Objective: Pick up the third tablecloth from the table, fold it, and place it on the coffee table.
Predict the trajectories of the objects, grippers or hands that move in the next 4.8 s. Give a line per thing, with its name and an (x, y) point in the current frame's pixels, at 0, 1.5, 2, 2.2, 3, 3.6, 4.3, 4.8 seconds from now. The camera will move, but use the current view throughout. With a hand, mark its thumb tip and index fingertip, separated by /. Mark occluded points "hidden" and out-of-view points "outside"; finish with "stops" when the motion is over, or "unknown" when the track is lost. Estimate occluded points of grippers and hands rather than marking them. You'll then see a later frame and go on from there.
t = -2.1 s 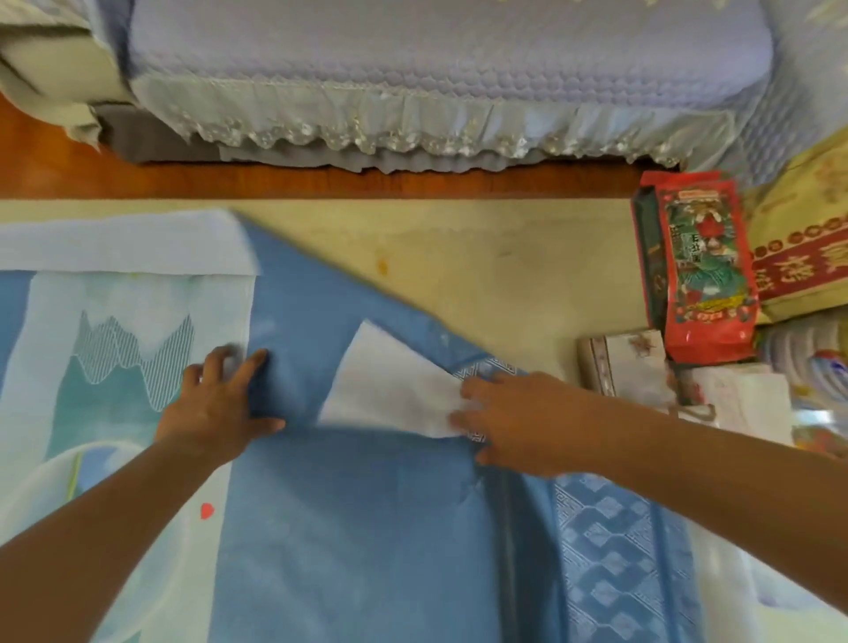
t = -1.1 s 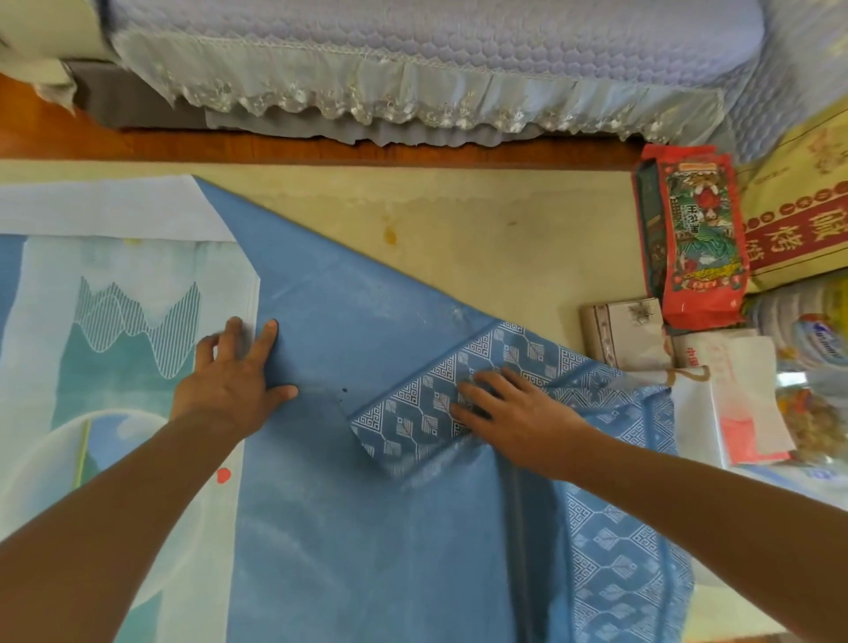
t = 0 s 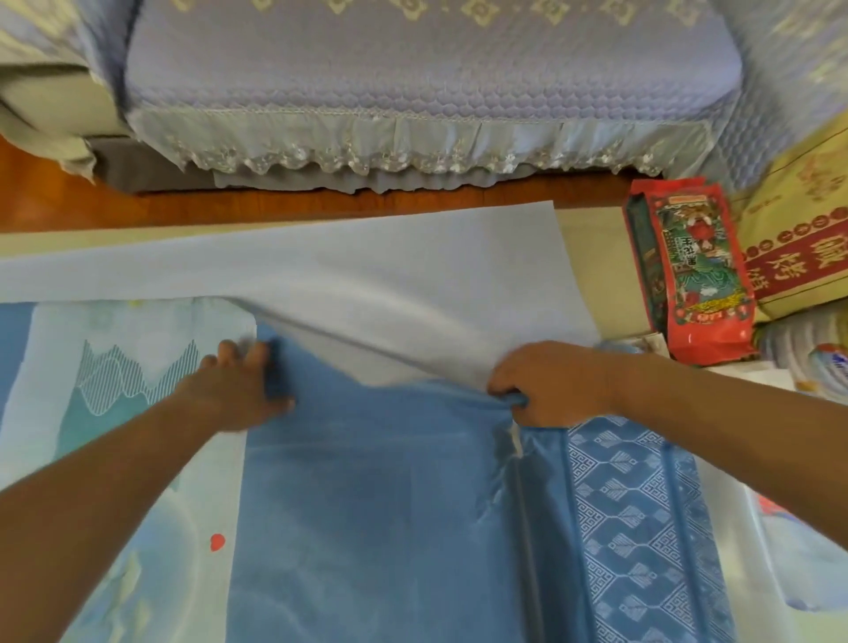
blue patterned tablecloth: (331, 457) (363, 405) (375, 411) (370, 409) (371, 410) (383, 447) (357, 483) (334, 479)
left hand: (295, 398)/(255, 344) (342, 356)/(312, 306) (343, 355)/(313, 302) (345, 354)/(313, 302) (345, 355)/(313, 301) (407, 427)/(388, 391) unknown
right hand: (513, 410)/(521, 408) (470, 340)/(492, 298) (475, 338)/(491, 296) (478, 342)/(494, 297) (482, 351)/(499, 304) (592, 361)/(597, 337) outside outside

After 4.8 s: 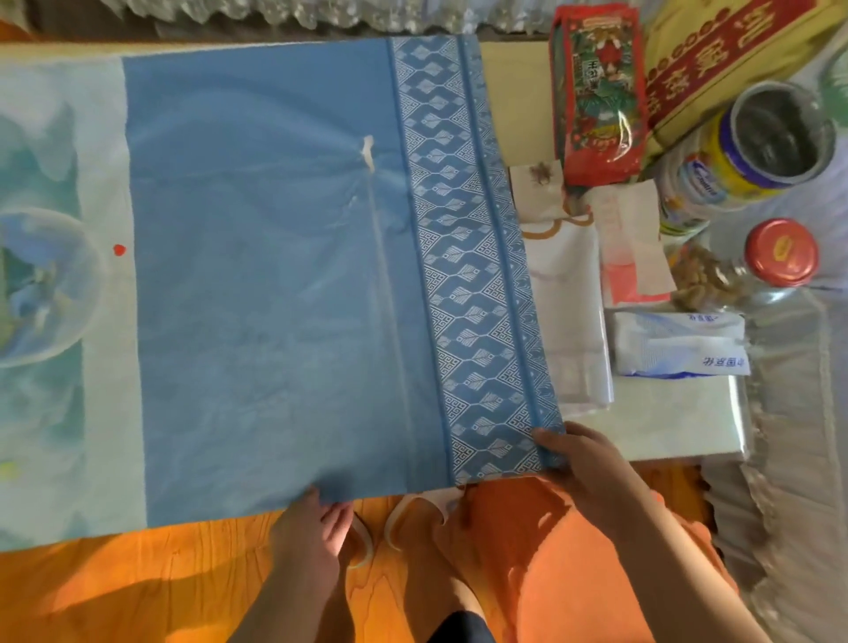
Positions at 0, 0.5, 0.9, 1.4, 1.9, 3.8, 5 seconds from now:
blue patterned tablecloth: (258, 285) (256, 285) (257, 284) (265, 331) (216, 333) hidden (60, 309)
left hand: (319, 490)/(328, 483) (365, 472)/(367, 471) (382, 467)/(368, 464) (386, 545)/(385, 547) (383, 545)/(382, 540) unknown
right hand: (532, 439)/(531, 435) (499, 238)/(500, 250) (543, 167)/(553, 184) (547, 211)/(532, 230) (483, 123)/(471, 120) unknown

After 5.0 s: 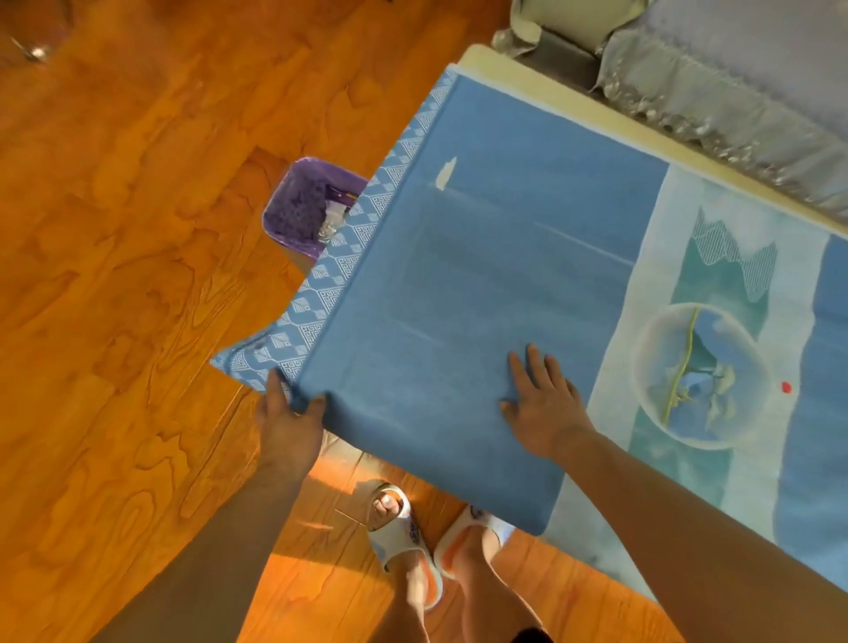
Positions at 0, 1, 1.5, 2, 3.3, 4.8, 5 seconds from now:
blue patterned tablecloth: (583, 331) (595, 321) (554, 309) (502, 292) (656, 334) outside outside
left hand: (323, 392)/(277, 365) (369, 357)/(355, 325) (315, 337)/(304, 309) (240, 332)/(254, 349) (256, 297)/(267, 315) (643, 544)/(605, 547) (670, 540)/(648, 538)
right hand: (502, 395)/(515, 349) (504, 413)/(517, 358) (464, 356)/(480, 313) (387, 318)/(412, 283) (471, 478)/(499, 464) outside outside

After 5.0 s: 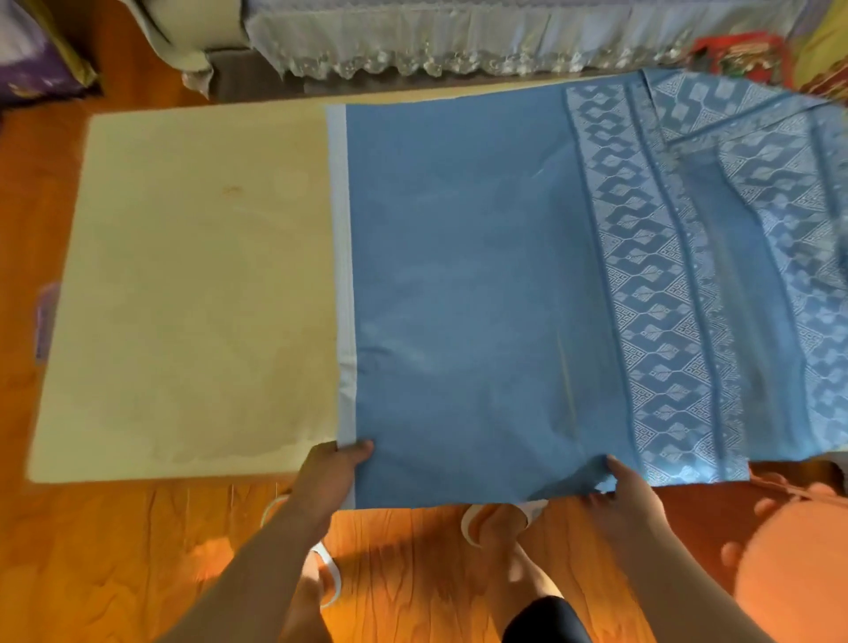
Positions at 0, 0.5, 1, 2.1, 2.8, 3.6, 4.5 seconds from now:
blue patterned tablecloth: (563, 292) (312, 318) (272, 330) (337, 271) (335, 298) (304, 311) (333, 311)
left hand: (374, 439)/(372, 445) (73, 421)/(76, 427) (85, 489)/(67, 498) (363, 370)/(339, 321) (359, 344)/(333, 308) (293, 537)/(291, 532) (302, 482)/(300, 477)
right hand: (602, 452)/(603, 466) (334, 434)/(352, 431) (390, 535)/(387, 527) (506, 148)/(510, 121) (447, 261)/(450, 242) (426, 438)/(427, 443) (552, 399)/(552, 413)

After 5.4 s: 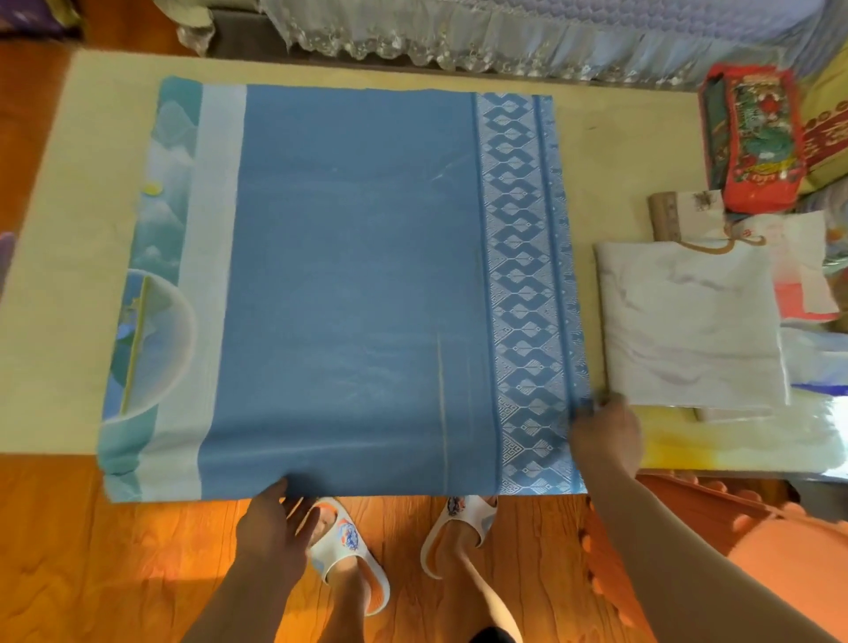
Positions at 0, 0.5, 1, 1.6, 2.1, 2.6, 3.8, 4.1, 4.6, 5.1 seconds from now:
blue patterned tablecloth: (355, 294) (341, 287) (218, 313) (217, 322) (288, 319) (314, 334) (295, 354) (230, 402) (308, 285) (351, 273)
left hand: (293, 478)/(291, 474) (109, 528)/(86, 481) (101, 508)/(121, 504) (105, 506)/(107, 488) (124, 506)/(149, 489) (143, 503)/(148, 483) (42, 527)/(40, 493) outside (24, 244)/(33, 229) (86, 271)/(61, 261)
right hand: (581, 409)/(596, 407) (326, 465)/(330, 433) (155, 433)/(127, 398) (153, 431)/(124, 382) (221, 530)/(229, 532) (364, 491)/(370, 477) (589, 561)/(591, 556) (593, 597)/(608, 595) (597, 300)/(611, 302) (374, 252)/(368, 233)

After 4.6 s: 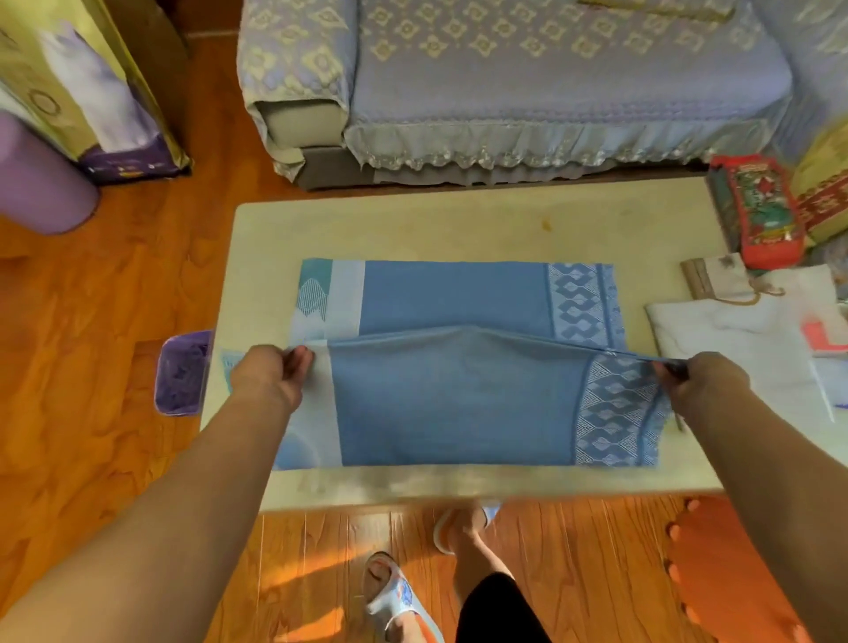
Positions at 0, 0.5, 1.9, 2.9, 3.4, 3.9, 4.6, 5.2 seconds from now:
blue patterned tablecloth: (464, 365) (468, 347) (433, 341) (406, 338) (400, 340) (395, 342) (390, 342) (378, 324)
left hand: (284, 356)/(290, 346) (291, 366)/(270, 360) (281, 408)/(295, 410) (270, 408)/(277, 411) (272, 399)/(275, 406) (274, 395)/(277, 405) (275, 397)/(275, 403) (287, 403)/(295, 384)
right hand: (669, 356)/(678, 356) (480, 329)/(472, 315) (397, 294)/(400, 291) (394, 269)/(400, 268) (400, 262)/(406, 261) (404, 260)/(407, 261) (399, 260)/(407, 262) (282, 356)/(281, 330)

